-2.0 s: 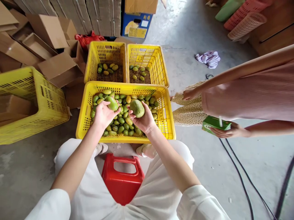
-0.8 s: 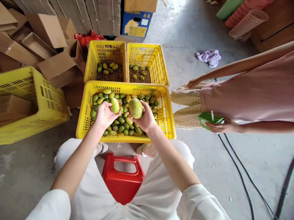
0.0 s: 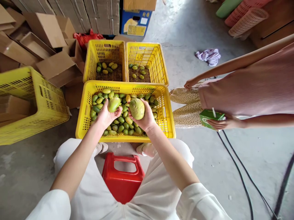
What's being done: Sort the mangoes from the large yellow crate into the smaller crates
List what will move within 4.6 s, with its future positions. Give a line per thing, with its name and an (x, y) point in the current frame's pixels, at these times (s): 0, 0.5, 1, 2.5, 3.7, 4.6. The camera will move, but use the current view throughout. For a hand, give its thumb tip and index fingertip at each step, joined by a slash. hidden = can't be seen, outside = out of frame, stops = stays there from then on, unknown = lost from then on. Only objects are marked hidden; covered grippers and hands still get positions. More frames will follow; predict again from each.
yellow-green mango: (114, 105) (119, 112) (118, 112) (116, 109) (117, 108) (115, 108)
left hand: (110, 95)/(116, 101) (123, 102)/(121, 105) (123, 101)/(122, 106) (118, 98)/(120, 104) (121, 97)/(116, 102) (115, 102)/(114, 101)
right hand: (138, 97)/(129, 99) (141, 95)/(132, 101) (138, 95)/(132, 100) (131, 100)/(133, 100) (141, 93)/(131, 101) (134, 101)/(136, 102)

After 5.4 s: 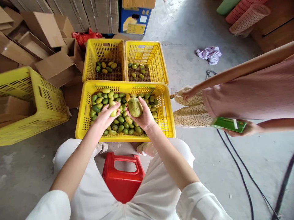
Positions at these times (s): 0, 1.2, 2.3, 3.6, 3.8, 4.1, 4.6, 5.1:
yellow-green mango: (113, 109) (112, 110) (114, 107) (118, 104) (116, 103) (116, 103) (113, 103) (110, 103)
left hand: (123, 103)/(116, 103) (123, 102)/(118, 105) (111, 97)/(118, 102) (121, 100)/(114, 101) (119, 99)/(114, 98) (117, 99)/(114, 93) (112, 100)/(112, 97) (109, 101)/(106, 100)
right hand: (134, 96)/(132, 100) (132, 96)/(129, 103) (135, 98)/(131, 100) (136, 97)/(131, 101) (137, 95)/(133, 100) (133, 97)/(130, 100) (133, 95)/(126, 103) (134, 97)/(129, 101)

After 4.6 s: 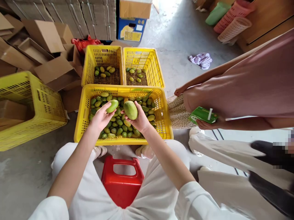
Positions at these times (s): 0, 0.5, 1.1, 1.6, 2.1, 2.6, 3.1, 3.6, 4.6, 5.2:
yellow-green mango: (112, 106) (109, 107) (109, 106) (107, 107) (107, 107) (101, 103) (111, 104) (104, 104) (98, 106) (101, 110)
large green mango: (130, 110) (131, 110) (132, 113) (132, 115) (132, 113) (136, 109) (134, 110) (140, 106) (127, 117) (128, 118)
left hand: (111, 103)/(111, 101) (108, 105)/(105, 104) (106, 105)/(108, 102) (107, 104)/(105, 103) (108, 102)/(104, 106) (100, 99)/(101, 98) (113, 104)/(106, 102) (104, 97)/(104, 98) (91, 98)/(101, 100) (98, 107)/(102, 103)
right hand: (131, 99)/(125, 107) (132, 101)/(127, 105) (132, 101)/(133, 104) (130, 106)/(128, 107) (132, 106)/(130, 105) (136, 102)/(133, 104) (135, 103)/(134, 103) (143, 97)/(136, 101) (128, 108)/(121, 112) (127, 108)/(124, 112)

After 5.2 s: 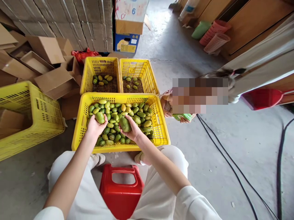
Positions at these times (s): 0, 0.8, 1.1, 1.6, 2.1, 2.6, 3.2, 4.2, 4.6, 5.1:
yellow-green mango: (100, 117) (98, 113) (91, 110) (100, 116) (99, 115) (89, 111) (114, 120) (104, 113) (106, 113) (110, 113)
large green mango: (125, 124) (123, 125) (120, 125) (123, 127) (127, 126) (131, 123) (116, 139) (122, 123) (124, 124) (128, 122)
left hand: (96, 114)/(100, 111) (96, 112)/(100, 108) (84, 100)/(93, 106) (101, 111)/(101, 111) (98, 111)/(97, 110) (86, 108)/(84, 108) (114, 118)/(115, 115) (103, 113)/(105, 108) (103, 109)/(102, 108) (108, 112)/(105, 109)
right hand: (124, 115)/(121, 119) (123, 118)/(118, 121) (120, 121)/(114, 119) (126, 119)/(121, 119) (129, 118)/(125, 118) (133, 117)/(128, 116) (119, 133)/(113, 134) (123, 116)/(120, 117) (123, 117)/(123, 113) (127, 114)/(123, 114)

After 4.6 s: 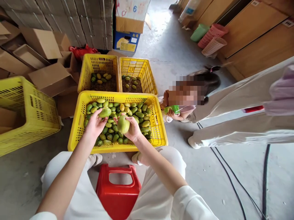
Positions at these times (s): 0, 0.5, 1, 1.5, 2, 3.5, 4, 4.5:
yellow-green mango: (105, 113) (108, 113) (104, 119) (103, 113) (100, 109) (90, 110) (98, 112) (115, 124)
large green mango: (123, 125) (127, 123) (128, 122) (130, 113) (135, 112) (137, 121) (133, 121) (120, 131)
left hand: (102, 108)/(101, 107) (107, 112)/(104, 109) (104, 115)/(105, 112) (101, 110)/(104, 109) (98, 108)/(97, 106) (85, 106)/(94, 109) (96, 107)/(102, 109) (114, 117)/(118, 118)
right hand: (123, 117)/(123, 113) (127, 114)/(122, 114) (128, 118)/(123, 114) (136, 108)/(131, 107) (138, 106)/(132, 106) (136, 107)/(135, 107) (133, 111)/(133, 108) (120, 118)/(120, 115)

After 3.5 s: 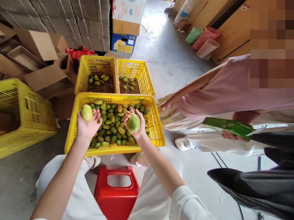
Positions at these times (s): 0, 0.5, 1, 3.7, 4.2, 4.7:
yellow-green mango: (86, 112) (95, 114) (112, 126) (110, 80) stops
large green mango: (133, 123) (130, 123) (117, 133) hidden (101, 86) (101, 86)
left hand: (81, 109)/(90, 111) (92, 110)/(99, 112) (111, 119)/(115, 120) (92, 133)/(91, 135) (98, 131)/(97, 131) (100, 130)/(99, 130)
right hand: (132, 108)/(132, 109) (130, 112)/(129, 110) (117, 120)/(117, 117) (126, 132)/(127, 130) (133, 128)/(131, 125) (128, 128)/(128, 126)

